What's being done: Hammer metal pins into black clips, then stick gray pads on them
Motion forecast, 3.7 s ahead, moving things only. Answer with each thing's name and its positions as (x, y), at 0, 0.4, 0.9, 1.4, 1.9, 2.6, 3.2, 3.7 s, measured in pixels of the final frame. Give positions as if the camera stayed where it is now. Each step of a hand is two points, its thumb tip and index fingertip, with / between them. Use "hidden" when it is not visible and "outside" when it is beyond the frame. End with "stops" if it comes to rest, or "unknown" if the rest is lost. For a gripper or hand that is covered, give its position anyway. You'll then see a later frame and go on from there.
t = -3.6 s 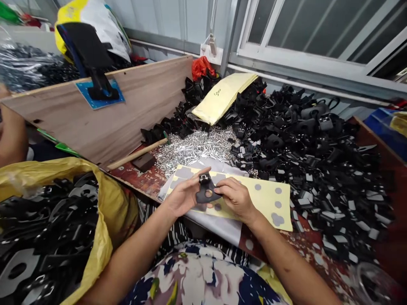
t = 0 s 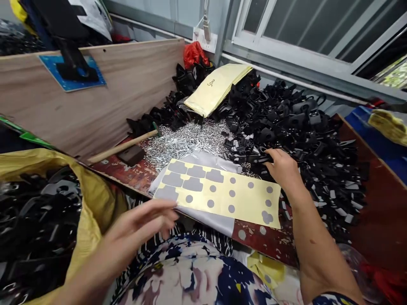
black plastic clip: (261, 159) (188, 194) (177, 174) (182, 181) (194, 189) (193, 189) (190, 186) (197, 185)
gray adhesive pad: (193, 184) (193, 187) (195, 191) (204, 198) (198, 195) stops
right hand: (266, 163)/(260, 153) (211, 192)/(203, 180) (205, 199)/(199, 202) (212, 193)/(217, 185) (207, 189)/(209, 185) (205, 188)/(207, 186) (200, 196)/(199, 184) (205, 190)/(206, 185)

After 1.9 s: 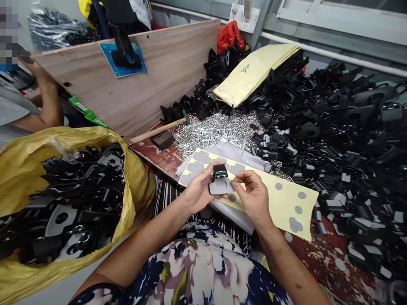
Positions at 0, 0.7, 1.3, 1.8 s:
left hand: (214, 164)/(224, 164) (214, 165)/(222, 164) (224, 179)/(216, 167) (223, 180)/(222, 169)
right hand: (233, 181)/(236, 178) (231, 181)/(233, 178) (225, 187)/(226, 175) (231, 182)/(231, 178)

